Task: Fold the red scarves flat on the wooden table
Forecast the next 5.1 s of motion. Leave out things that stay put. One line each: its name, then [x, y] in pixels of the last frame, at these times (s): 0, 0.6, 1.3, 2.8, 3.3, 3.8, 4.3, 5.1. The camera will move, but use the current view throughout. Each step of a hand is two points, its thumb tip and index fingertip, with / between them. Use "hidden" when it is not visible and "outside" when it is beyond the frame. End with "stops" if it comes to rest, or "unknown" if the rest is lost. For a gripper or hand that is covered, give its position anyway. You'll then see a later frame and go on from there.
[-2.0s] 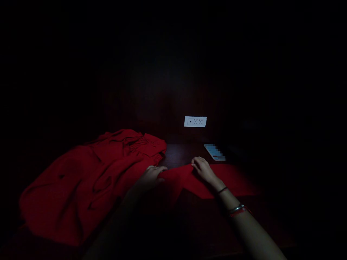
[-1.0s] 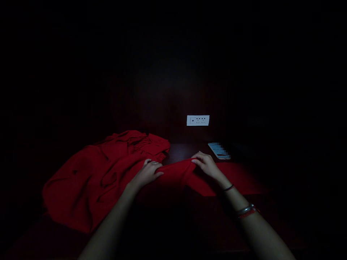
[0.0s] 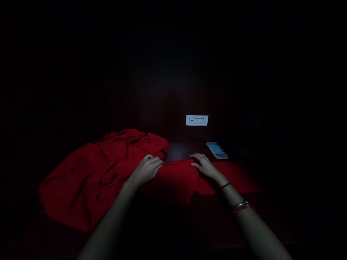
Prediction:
long red scarf: [176, 177] [172, 177] [176, 170] [175, 176] [177, 176] [176, 178] [176, 178] [177, 175]
left hand: [161, 165]/[163, 166] [149, 161]/[151, 157] [158, 161]/[159, 161] [169, 166]/[167, 168] [170, 167]/[166, 171] [170, 166]/[170, 167] [170, 165]/[171, 167] [171, 167]/[171, 164]
right hand: [190, 164]/[187, 157] [186, 169]/[185, 160] [199, 165]/[194, 161] [184, 163]/[183, 165] [185, 162]/[185, 164] [183, 164]/[181, 164] [183, 163]/[181, 165] [185, 161]/[181, 162]

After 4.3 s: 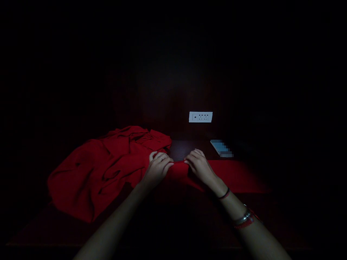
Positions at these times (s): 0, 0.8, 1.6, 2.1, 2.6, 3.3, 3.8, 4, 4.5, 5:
long red scarf: [178, 176] [179, 172] [176, 164] [180, 168] [178, 167] [182, 174] [187, 175] [176, 173] [171, 172] [174, 169]
left hand: [172, 162]/[173, 164] [172, 164]/[173, 161] [167, 141]/[164, 141] [170, 180]/[177, 176] [163, 166]/[162, 168] [169, 174]/[163, 179] [176, 168]/[178, 163] [167, 160]/[170, 158] [165, 166]/[168, 162] [160, 174]/[168, 167]
right hand: [185, 161]/[183, 162] [187, 158]/[183, 160] [193, 152]/[192, 147] [195, 189]/[185, 172] [189, 180]/[185, 173] [195, 174]/[196, 164] [200, 175]/[201, 163] [184, 191]/[182, 171] [178, 179]/[177, 166] [184, 180]/[180, 165]

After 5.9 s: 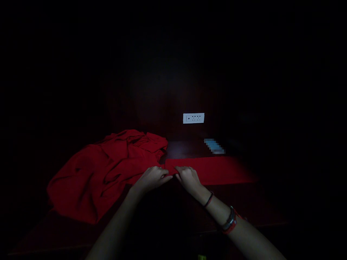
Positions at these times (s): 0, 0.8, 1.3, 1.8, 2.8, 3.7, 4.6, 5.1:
long red scarf: [171, 168] [175, 173] [175, 173] [178, 167] [189, 167] [194, 168] [200, 175] [191, 172]
left hand: [169, 175]/[165, 179] [176, 155]/[173, 154] [173, 153]/[174, 151] [180, 146]/[180, 143] unknown
right hand: [177, 174]/[175, 168] [191, 173]/[183, 165] [197, 178]/[189, 167] [201, 170]/[194, 160] [212, 174]/[209, 172] [235, 171]/[230, 169] [246, 178]/[238, 175] [232, 170]/[229, 170]

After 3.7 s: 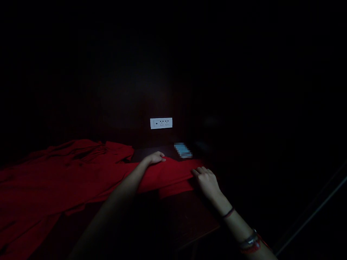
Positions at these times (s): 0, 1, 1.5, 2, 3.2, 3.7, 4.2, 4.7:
long red scarf: [160, 177] [167, 184] [156, 182] [137, 185] [148, 185] [140, 193] [131, 195] [128, 195]
left hand: [166, 160]/[165, 162] [177, 162]/[174, 158] [136, 180]/[137, 171] [86, 172]/[85, 167] [139, 187]/[136, 175] [120, 184]/[124, 177] [113, 179]/[115, 182] [108, 180]/[110, 181]
right hand: [197, 175]/[193, 173] [208, 180]/[202, 177] [195, 174]/[193, 174] [148, 207]/[145, 201] [178, 173]/[176, 167] [187, 168]/[184, 165] [144, 176]/[144, 177] [146, 173]/[144, 175]

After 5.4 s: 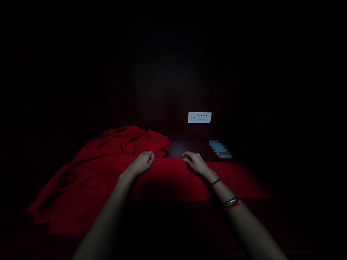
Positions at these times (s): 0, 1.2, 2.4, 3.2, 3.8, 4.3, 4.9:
left hand: [153, 159]/[153, 160] [161, 162]/[162, 164] [158, 158]/[158, 160] [163, 158]/[162, 162] [163, 160]/[162, 162] [163, 166]/[163, 161] [160, 166]/[161, 163]
right hand: [184, 159]/[181, 157] [171, 165]/[166, 165] [183, 164]/[182, 167] [172, 165]/[168, 159] [178, 163]/[175, 156] [181, 160]/[179, 162] [181, 164]/[182, 164]

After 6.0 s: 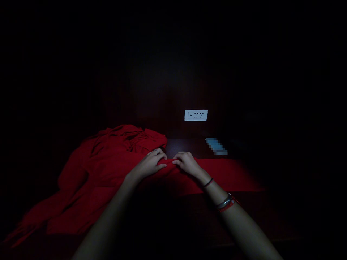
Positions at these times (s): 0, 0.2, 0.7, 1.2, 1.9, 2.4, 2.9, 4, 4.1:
long red scarf: [169, 175] [169, 175] [166, 171] [163, 165] [174, 171] [165, 169] [161, 168] [156, 171] [157, 170]
left hand: [167, 164]/[167, 161] [166, 164]/[164, 163] [148, 165]/[140, 164] [133, 152]/[130, 156] [149, 202]/[150, 190] [138, 175]/[134, 176] [120, 172]/[105, 169] [124, 159]/[122, 161] [124, 157]/[119, 162]
right hand: [172, 161]/[172, 162] [172, 162]/[172, 162] [177, 158]/[176, 159] [188, 151]/[186, 152] [193, 152]/[190, 153] [195, 150]/[193, 151] [196, 149]/[194, 150] [176, 156]/[177, 158] [175, 157]/[176, 160]

